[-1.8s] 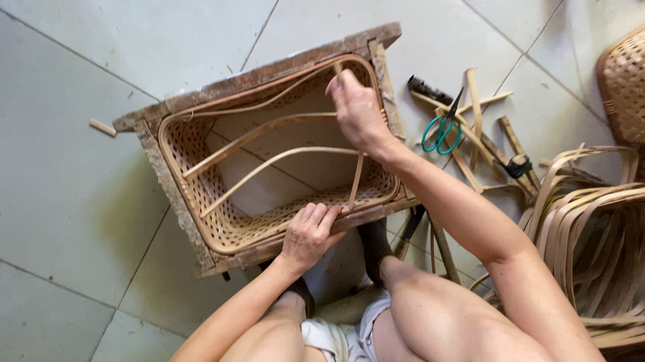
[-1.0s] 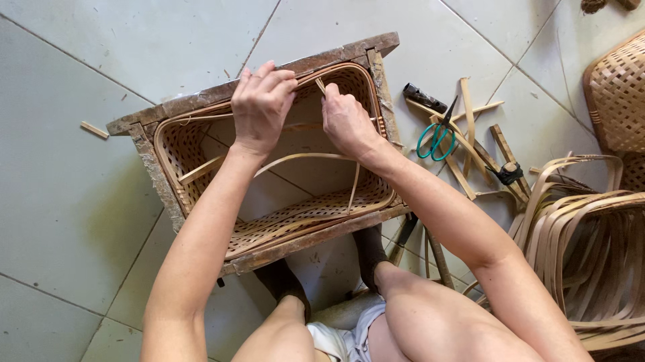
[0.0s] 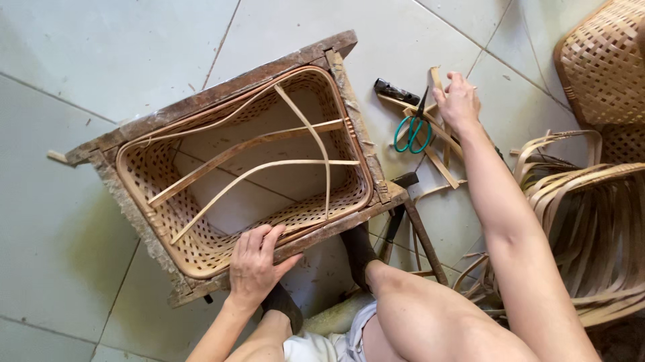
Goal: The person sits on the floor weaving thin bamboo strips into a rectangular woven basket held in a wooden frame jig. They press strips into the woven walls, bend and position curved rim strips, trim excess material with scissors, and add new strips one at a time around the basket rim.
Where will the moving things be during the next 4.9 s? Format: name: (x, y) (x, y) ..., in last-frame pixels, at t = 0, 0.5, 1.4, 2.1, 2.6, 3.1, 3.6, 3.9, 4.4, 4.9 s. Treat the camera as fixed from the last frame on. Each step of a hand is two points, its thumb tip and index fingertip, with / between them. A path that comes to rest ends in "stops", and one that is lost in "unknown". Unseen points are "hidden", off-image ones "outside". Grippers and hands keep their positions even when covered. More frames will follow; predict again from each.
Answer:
short bamboo strip: (321, 144) (321, 144) (330, 146) (329, 149) (256, 154) (252, 165) (258, 93) (421, 100) hidden hidden
flat bamboo strip: (443, 109) (436, 94) (315, 103) (317, 144) (242, 154) (230, 156) (242, 100) (417, 90) hidden hidden
long pale bamboo strip: (258, 168) (258, 168) (258, 168) (258, 168) (286, 138) (243, 167) (288, 81) (428, 109) hidden hidden
long brown bamboo strip: (242, 145) (242, 145) (242, 145) (242, 145) (242, 145) (242, 129) (234, 104) (424, 111) hidden hidden
rectangular bamboo rim hoop: (244, 173) (244, 173) (244, 173) (244, 173) (244, 173) (244, 173) (244, 173) (244, 173) (235, 164) (171, 214)
left hand: (296, 255)/(281, 226) (299, 249)/(288, 223) (294, 227)/(273, 202) (181, 141)/(164, 116) (206, 224)/(165, 212) (205, 223)/(163, 210) (201, 228)/(164, 216) (198, 226)/(155, 209) (194, 223)/(167, 206) (192, 226)/(171, 213)
right hand: (434, 89)/(448, 71) outside (285, 95)/(297, 84) (264, 154)/(261, 147) (199, 213)/(209, 202) (171, 173)/(196, 165) (179, 116)/(181, 111) (378, 47)/(397, 47) (248, 95)/(242, 87) (227, 112)/(233, 113)

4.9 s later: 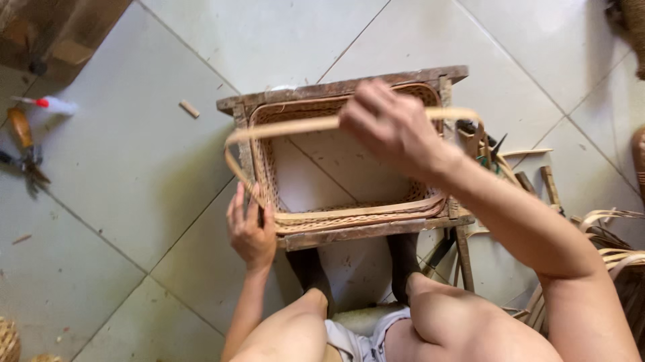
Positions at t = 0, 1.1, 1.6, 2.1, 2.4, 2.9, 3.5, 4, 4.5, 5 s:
rectangular bamboo rim hoop: (355, 166) (380, 176) (292, 195) (305, 177) (383, 90) hidden hidden hidden hidden hidden
rectangular bamboo rim hoop: hidden hidden hidden hidden hidden hidden outside outside (527, 163) (371, 144)
left hand: (268, 205)/(257, 188) (275, 203)/(255, 179) (314, 195)/(309, 189) (308, 197)/(309, 193) (301, 200)/(303, 187) (313, 217)/(317, 207) (319, 237)/(324, 228) (310, 233)/(316, 225) (316, 215)/(319, 205) (290, 222)/(289, 214)
right hand: (350, 115)/(355, 117) (500, 192)/(513, 174) (456, 236)/(471, 211) (450, 233)/(465, 208) (480, 156)/(484, 134) (619, 38)/(619, 8) (605, 337)/(617, 332) (616, 335)/(621, 330) (458, 235)/(455, 231) (347, 233)/(328, 218)

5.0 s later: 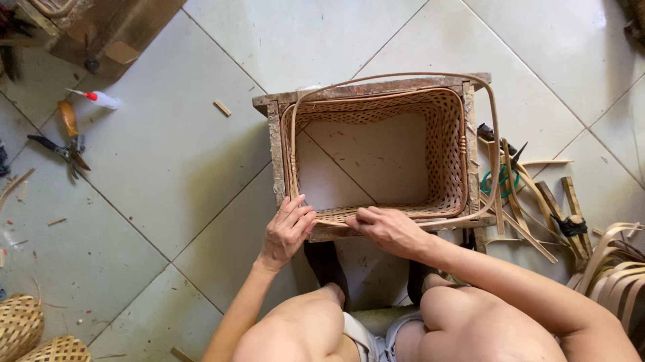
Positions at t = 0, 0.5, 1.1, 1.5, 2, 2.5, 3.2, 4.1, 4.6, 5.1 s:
rectangular bamboo rim hoop: (395, 149) (377, 140) (373, 146) (373, 152) (364, 145) (365, 150) (367, 159) (366, 164) (367, 168) (366, 173)
left hand: (313, 220)/(312, 213) (321, 241)/(309, 218) (319, 245)/(307, 221) (322, 246)/(305, 226) (321, 249)/(305, 229) (322, 248)/(305, 228) (325, 237)/(308, 224) (325, 252)/(308, 235) (324, 253)/(308, 236) (281, 163)/(269, 161)
right hand: (367, 234)/(350, 219) (355, 226)/(341, 218) (352, 230)/(339, 221) (465, 126)/(480, 117) (456, 118)/(464, 118) (459, 230)/(448, 188) (456, 225)/(452, 211) (420, 234)/(419, 222) (408, 108)/(389, 91) (377, 115)/(365, 113)

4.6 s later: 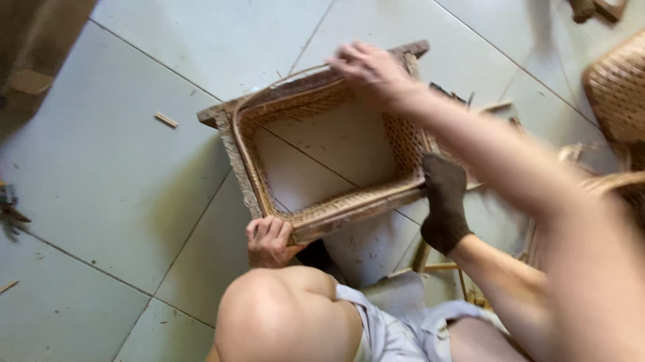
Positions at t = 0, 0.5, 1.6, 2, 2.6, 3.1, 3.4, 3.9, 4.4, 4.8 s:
rectangular bamboo rim hoop: (329, 143) (330, 151) (331, 154) (326, 156) (322, 157) (324, 156) (329, 153) (330, 155) stops
left hand: (306, 237)/(287, 224) (241, 158)/(229, 158) (288, 129)/(288, 105) (325, 107)/(329, 104) (331, 117)/(330, 122) (337, 112)/(331, 117) (342, 107)/(332, 106) (340, 110)/(332, 89) (350, 112)/(318, 74) (349, 112)/(319, 77)
right hand: (355, 76)/(333, 62) (327, 90)/(315, 89) (332, 118)/(325, 112) (411, 123)/(430, 111) (423, 115)/(422, 117) (421, 110)/(426, 113) (415, 134)/(431, 136) (431, 198)/(420, 177) (333, 230)/(338, 219) (330, 232)/(336, 220)

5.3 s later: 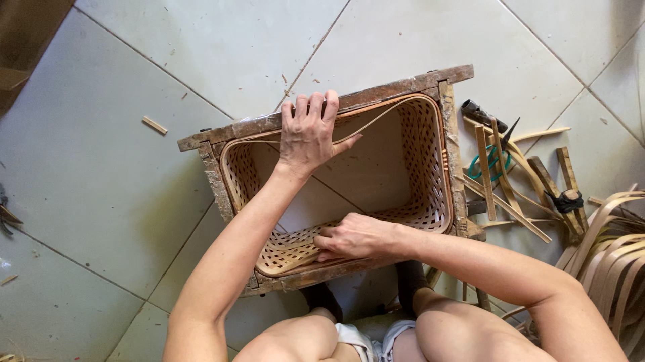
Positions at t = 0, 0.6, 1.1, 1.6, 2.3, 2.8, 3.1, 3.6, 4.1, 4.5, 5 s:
rectangular bamboo rim hoop: (337, 186) (334, 186) (344, 177) (344, 174) (344, 171) (338, 170) (328, 176) (323, 178) (339, 169) (343, 169) (325, 181)
left hand: (359, 133)/(329, 94) (359, 127)/(328, 101) (261, 234)/(260, 232) (247, 205)/(225, 201) (246, 198)/(221, 205) (261, 203)/(247, 192) (357, 236)/(358, 224) (359, 237)/(359, 228) (356, 251)/(362, 216) (360, 246)/(364, 222) (345, 252)/(352, 231)
right hand: (322, 260)/(331, 243) (321, 261)/(329, 245) (325, 255)/(324, 242) (328, 247)/(327, 237) (325, 241)/(321, 234) (340, 190)/(337, 184) (436, 217)/(436, 218) (441, 222)/(430, 217) (250, 186)/(260, 180) (239, 191)/(255, 187) (242, 201)/(248, 194)

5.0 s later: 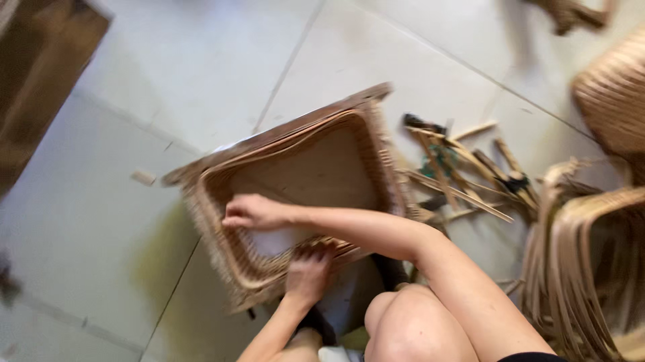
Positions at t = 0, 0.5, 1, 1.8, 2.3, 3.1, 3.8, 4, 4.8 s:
wooden frame jig: (297, 199) (263, 161) (262, 161) (300, 215) (291, 230) stops
rectangular woven basket: (299, 199) (260, 161) (258, 161) (300, 215) (291, 230) stops
rectangular bamboo rim hoop: (299, 199) (251, 159) (254, 157) (300, 212) (291, 230) stops
long curved bamboo strip: hidden (468, 161) (460, 152) (540, 143) (342, 174) (313, 173) (314, 186) (321, 185) (290, 201)
left hand: (330, 264)/(332, 242) (264, 252)/(277, 209) (357, 219)/(333, 204) (400, 236)/(384, 213) (388, 213)/(388, 206) (380, 211)/(375, 205) (363, 206)/(362, 206) (365, 194)/(361, 194) (352, 283)/(347, 273)
right hand: (224, 225)/(231, 221) (474, 185)/(476, 174) (483, 180)/(481, 173) (622, 37)/(595, 44) (276, 141)/(277, 128) (261, 157)/(268, 141) (267, 162)/(266, 157) (269, 175)/(253, 154) (465, 216)/(470, 219)

